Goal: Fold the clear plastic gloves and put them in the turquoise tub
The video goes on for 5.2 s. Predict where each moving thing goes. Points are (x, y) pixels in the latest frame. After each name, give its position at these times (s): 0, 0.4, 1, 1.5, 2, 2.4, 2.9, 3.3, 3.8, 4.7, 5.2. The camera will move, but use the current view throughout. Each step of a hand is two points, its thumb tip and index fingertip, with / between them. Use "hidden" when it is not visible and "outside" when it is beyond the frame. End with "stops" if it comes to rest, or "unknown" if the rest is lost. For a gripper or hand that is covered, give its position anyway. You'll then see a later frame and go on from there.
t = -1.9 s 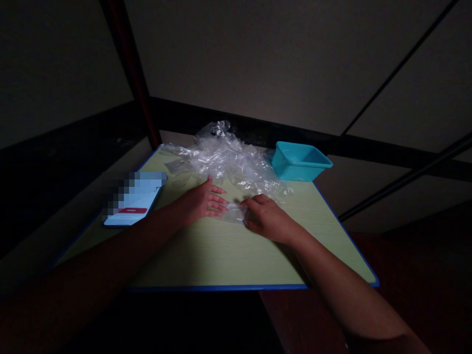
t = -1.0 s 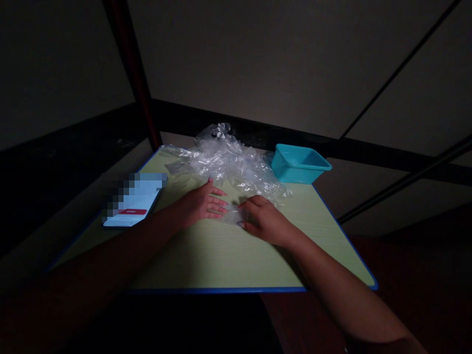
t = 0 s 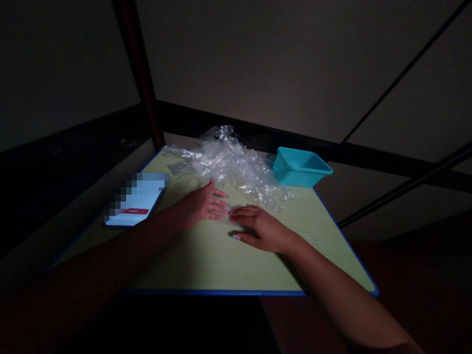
folded clear plastic glove: (229, 216) (229, 216) (238, 220) stops
left hand: (215, 178)/(227, 196) (212, 175)/(227, 191) (204, 164)/(240, 182) (201, 164)/(241, 185) (203, 164)/(241, 188) (205, 167)/(242, 190) (203, 167)/(243, 191) (206, 169)/(242, 192) (205, 169)/(243, 193) (231, 196)/(238, 207) (242, 223)/(235, 221)
right hand: (236, 240)/(228, 222) (236, 233)/(231, 223) (248, 210)/(247, 210) (250, 209)/(249, 212) (250, 209)/(248, 212) (251, 208)/(250, 214) (251, 208)/(250, 215) (251, 207)/(250, 214) (251, 207)/(249, 216) (244, 217)/(246, 225) (235, 226)/(240, 231)

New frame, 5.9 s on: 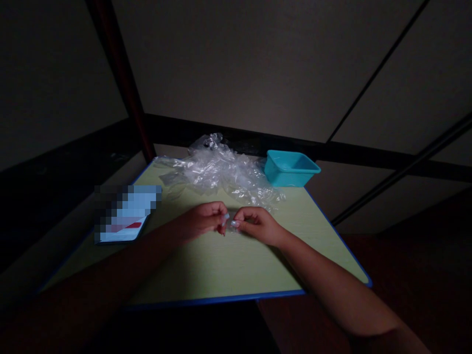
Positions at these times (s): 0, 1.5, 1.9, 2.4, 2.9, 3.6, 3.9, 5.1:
folded clear plastic glove: (229, 221) (215, 223) (217, 224) (221, 222) (221, 222) (223, 222) (229, 225) (227, 219)
left hand: (230, 217)/(224, 220) (202, 181)/(215, 202) (204, 185)/(216, 203) (199, 175)/(212, 192) (196, 178)/(210, 191) (229, 231)/(229, 208) unknown
right hand: (232, 226)/(237, 228) (223, 255)/(210, 231) (229, 255)/(223, 220) (235, 227)/(226, 210) (239, 212)/(239, 215) (233, 254)/(221, 219) (246, 229)/(241, 225) (242, 231)/(229, 225)

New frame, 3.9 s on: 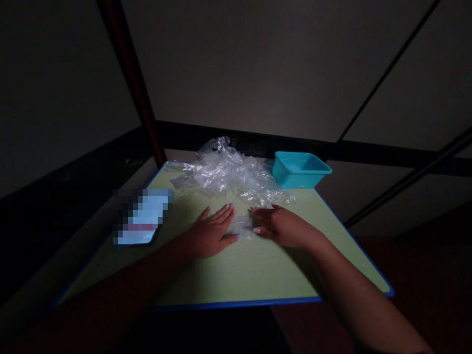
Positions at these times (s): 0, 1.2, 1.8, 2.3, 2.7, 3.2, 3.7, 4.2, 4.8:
right hand: (256, 231)/(251, 227) (253, 234)/(239, 228) (255, 215)/(254, 213) (255, 221)/(255, 221) (255, 222)/(255, 222) (254, 222)/(254, 221) (253, 221)/(252, 211) (250, 219)/(252, 217) (250, 229)/(242, 219)

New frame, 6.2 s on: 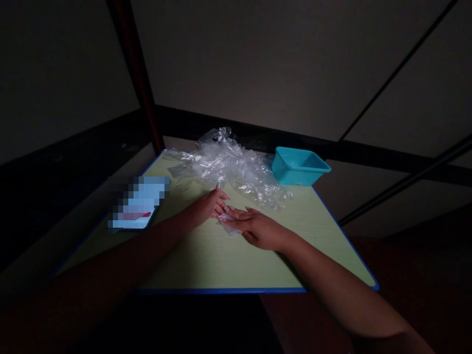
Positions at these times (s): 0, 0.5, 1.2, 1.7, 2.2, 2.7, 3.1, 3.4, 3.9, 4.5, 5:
left hand: (226, 183)/(228, 200) (224, 183)/(228, 200) (221, 179)/(227, 195) (222, 182)/(229, 199) (225, 181)/(230, 201) (223, 184)/(230, 201) (224, 183)/(230, 201) (224, 184)/(229, 201) (225, 188)/(227, 199) (236, 208)/(239, 216) (231, 197)/(235, 221)
right hand: (243, 231)/(221, 220) (246, 231)/(222, 223) (240, 226)/(228, 212) (241, 226)/(225, 219) (238, 230)/(224, 227) (243, 236)/(225, 227) (239, 227)/(225, 215) (236, 245)/(221, 218) (233, 256)/(218, 223) (233, 256)/(219, 228) (242, 229)/(236, 226)

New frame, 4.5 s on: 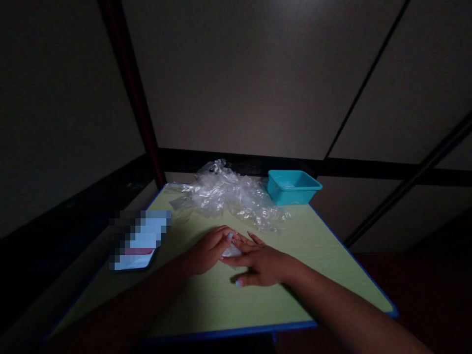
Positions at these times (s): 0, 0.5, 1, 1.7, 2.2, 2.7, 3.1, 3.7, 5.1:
left hand: (234, 236)/(239, 244) (228, 226)/(236, 250) (228, 225)/(236, 244) (227, 225)/(225, 210) (227, 234)/(214, 191) (222, 222)/(206, 188) (219, 215)/(202, 186) (207, 210)/(201, 191) (211, 211)/(218, 215)
right hand: (237, 289)/(221, 259) (244, 258)/(237, 255) (240, 265)/(236, 267) (241, 250)/(236, 224) (249, 229)/(264, 190) (255, 217)/(282, 188) (255, 218)/(271, 188) (235, 278)/(221, 244) (232, 271)/(226, 249)

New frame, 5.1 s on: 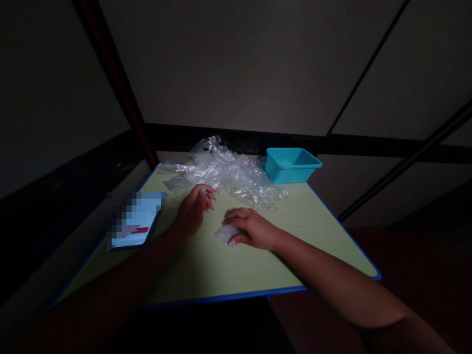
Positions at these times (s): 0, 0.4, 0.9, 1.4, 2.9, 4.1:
folded clear plastic glove: (227, 234) (226, 234) (229, 231) (231, 233) (228, 218) (228, 230)
left hand: (205, 189)/(213, 193) (207, 193)/(215, 193) (212, 192)/(221, 213) (218, 190)/(226, 219) (228, 206)/(223, 216) (229, 210)/(221, 221)
right hand: (229, 245)/(222, 226) (229, 247)/(219, 217) (239, 217)/(244, 215) (237, 223)/(242, 225) (231, 225)/(236, 224) (229, 215)/(235, 229)

